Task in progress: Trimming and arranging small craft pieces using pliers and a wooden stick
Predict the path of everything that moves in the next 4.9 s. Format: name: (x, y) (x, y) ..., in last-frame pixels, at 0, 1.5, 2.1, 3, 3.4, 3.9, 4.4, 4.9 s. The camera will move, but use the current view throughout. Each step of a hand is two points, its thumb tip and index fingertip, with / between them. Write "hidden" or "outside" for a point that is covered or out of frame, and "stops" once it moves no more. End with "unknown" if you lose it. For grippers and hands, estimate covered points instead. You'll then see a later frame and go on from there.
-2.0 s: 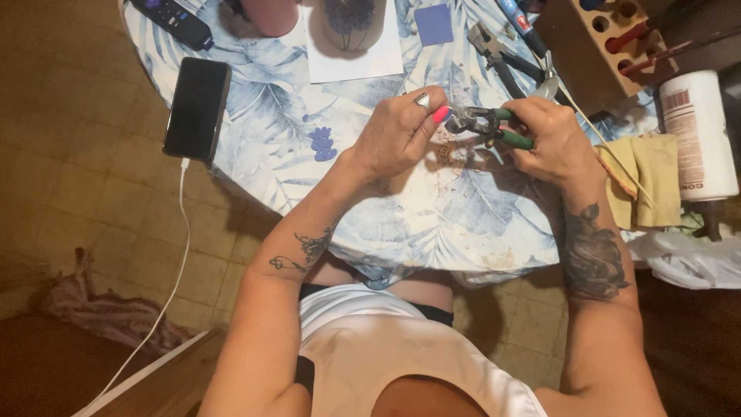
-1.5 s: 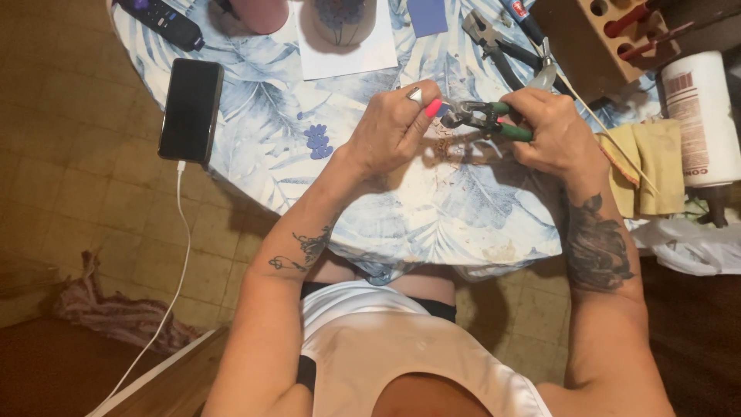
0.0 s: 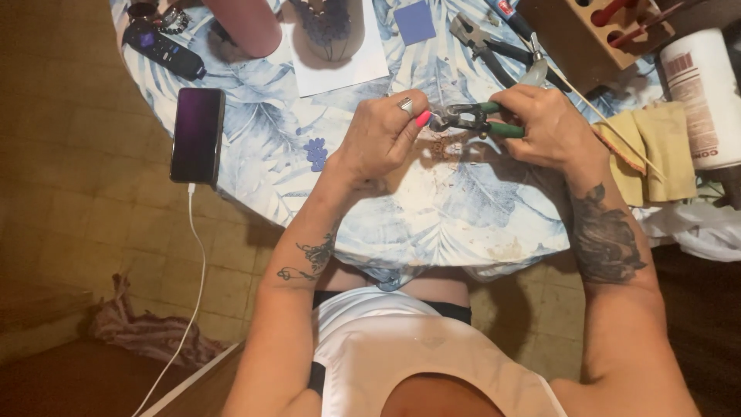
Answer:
green-handled tile nippers: (472, 118) (473, 114) (473, 113) (471, 112) (469, 113) (471, 114) (507, 106) (490, 126)
small blue petal-shaped tile piece: (432, 117) (429, 112) (429, 110) (427, 109) (425, 106) (427, 105) (458, 127) (447, 135)
left hand: (427, 116)/(421, 126) (421, 110)/(420, 123) (419, 106)/(415, 123) (416, 104)/(419, 123) (413, 99)/(417, 122) (418, 103)/(421, 121) (450, 124)/(444, 141) (448, 118)/(444, 141)
right hand: (487, 122)/(493, 107) (489, 132)/(497, 114) (487, 127)/(489, 106) (483, 123)/(482, 108) (480, 125)/(483, 104) (483, 123)/(490, 113) (453, 130)/(469, 128) (449, 139)/(458, 127)

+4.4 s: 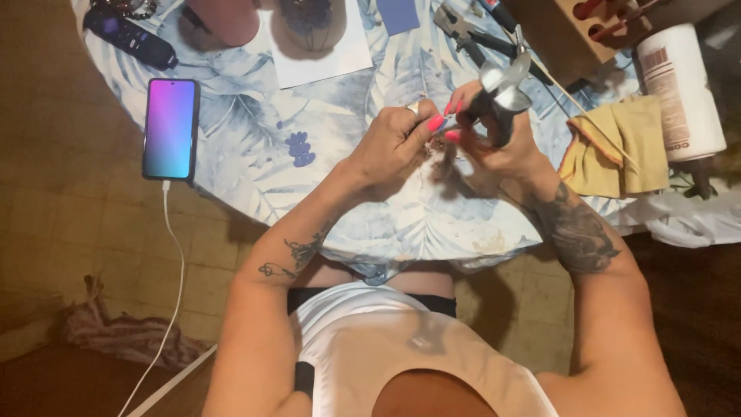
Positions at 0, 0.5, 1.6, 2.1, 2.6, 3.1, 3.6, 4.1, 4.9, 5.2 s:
green-handled tile nippers: (496, 102) (479, 122) (476, 109) (450, 112) (451, 112) (452, 112) (454, 112) (453, 112) (454, 112) (474, 134)
small blue petal-shaped tile piece: (447, 123) (436, 131) (414, 107) (401, 97) (405, 100) (404, 102) (405, 102) (405, 103) (405, 104) (403, 110)
left hand: (439, 120)/(432, 138) (436, 114)/(433, 137) (412, 99)/(412, 115) (394, 88)/(397, 104) (396, 90)/(399, 105) (397, 90)/(400, 107) (398, 92)/(401, 109) (398, 92)/(400, 108) (399, 95)/(404, 112) (397, 97)/(389, 123)
right hand: (441, 126)/(457, 124) (437, 135)/(446, 123) (456, 117)/(464, 102) (452, 131)/(458, 108) (448, 135)/(460, 107) (453, 132)/(462, 109) (459, 123)/(462, 113) (461, 122)/(463, 107) (462, 132)/(462, 105) (471, 165)/(495, 120)

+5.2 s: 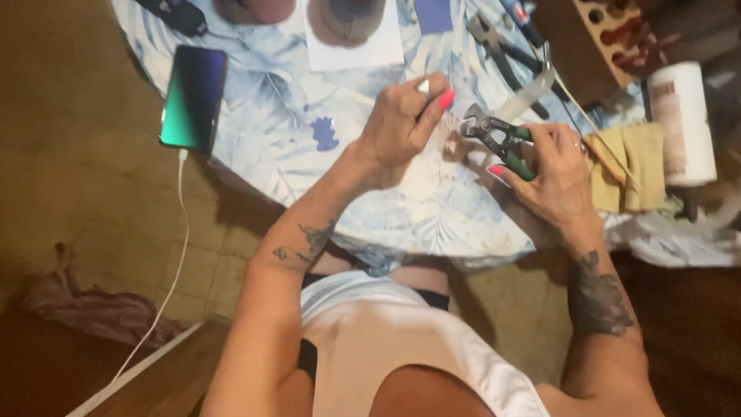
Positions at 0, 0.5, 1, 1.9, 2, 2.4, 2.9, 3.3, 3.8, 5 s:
green-handled tile nippers: (500, 139) (503, 175) (478, 172) stops
small blue petal-shaped tile piece: (449, 107) (399, 148) (357, 183) (317, 91) (318, 91) (319, 95) (314, 103) stops
left hand: (448, 94)/(431, 118) (455, 137)/(439, 155) (353, 183)/(353, 192) (258, 127)/(274, 121) (257, 124)/(272, 120) (260, 118)/(275, 124) (261, 116)/(275, 123) (261, 116)/(273, 124) (261, 116)/(275, 123) (263, 115)/(270, 110)
right hand: (494, 167)/(522, 128) (493, 198)/(531, 161) (355, 191)/(348, 179) (311, 82)/(300, 78) (322, 85)/(304, 75) (318, 88)/(304, 81) (316, 96)/(301, 89) (313, 95)/(298, 89) (311, 95)/(298, 89) (316, 88)/(294, 84)

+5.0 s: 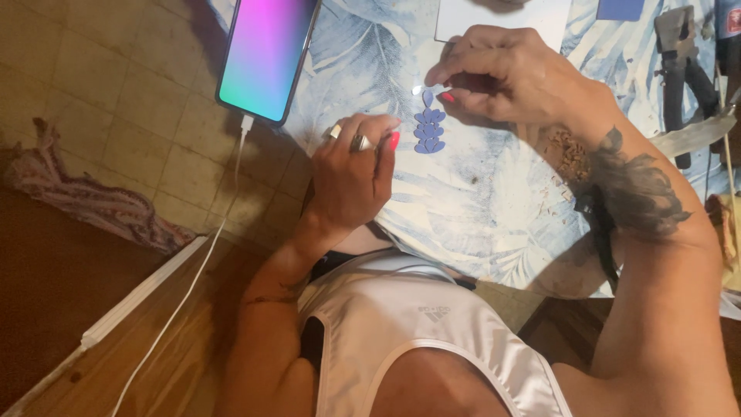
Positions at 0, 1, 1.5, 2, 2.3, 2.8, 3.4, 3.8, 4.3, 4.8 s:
green-handled tile nippers: (602, 237) (602, 237) (602, 237) (602, 237) (602, 237) (602, 237) (602, 237) (684, 248) (693, 271) (703, 194)
small blue tile fragment: (416, 90) (570, 197) (494, 231) (526, 218) (531, 220) hidden hidden hidden (676, 213) (642, 177)
left hand: (390, 133)/(395, 122) (428, 116)/(417, 111) (510, 279)/(499, 262) (563, 276)/(580, 256) (567, 268)/(575, 260) (584, 289)/(558, 268) (576, 274)/(551, 265) (658, 315)/(600, 301) outside/(688, 268) (712, 217)/(662, 217)
right hand: (455, 92)/(429, 80) (589, 225)/(588, 213) (508, 248)/(500, 243) (548, 238)/(535, 232) (548, 247)/(531, 239) (554, 254)/(537, 246) (592, 254)/(594, 254) (666, 268)/(682, 272) (695, 304)/(698, 301) (692, 236)/(705, 194)

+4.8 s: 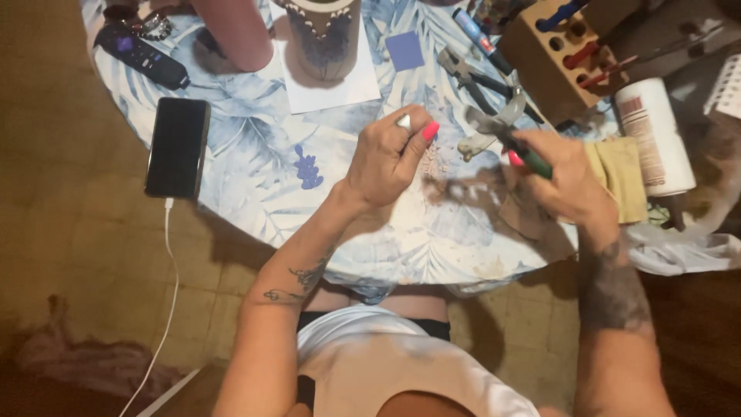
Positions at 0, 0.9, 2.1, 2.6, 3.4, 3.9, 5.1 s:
green-handled tile nippers: (509, 141) (482, 142) (474, 144) stops
right hand: (524, 174)/(506, 140) (495, 158)/(489, 136) stops

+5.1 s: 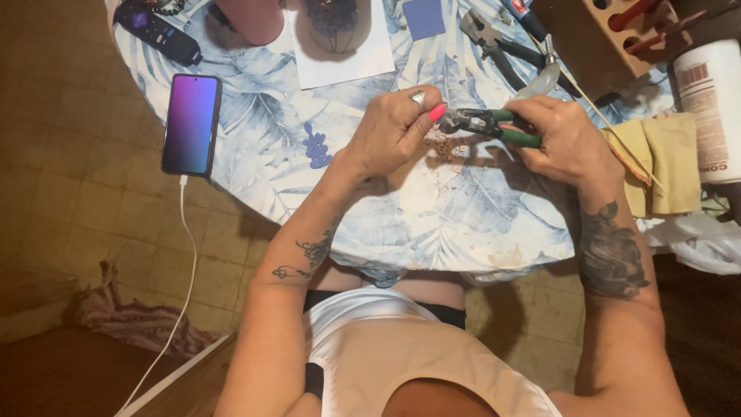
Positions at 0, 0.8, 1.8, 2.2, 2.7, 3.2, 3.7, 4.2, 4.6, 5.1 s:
right hand: (512, 135)/(504, 110) (505, 129)/(502, 115) (502, 129)/(503, 111) (512, 132)/(505, 113) (511, 133)/(508, 115) (516, 138)/(505, 114) (511, 130)/(504, 112) (509, 126)/(510, 109) (527, 139)/(527, 124) (519, 138)/(510, 107)

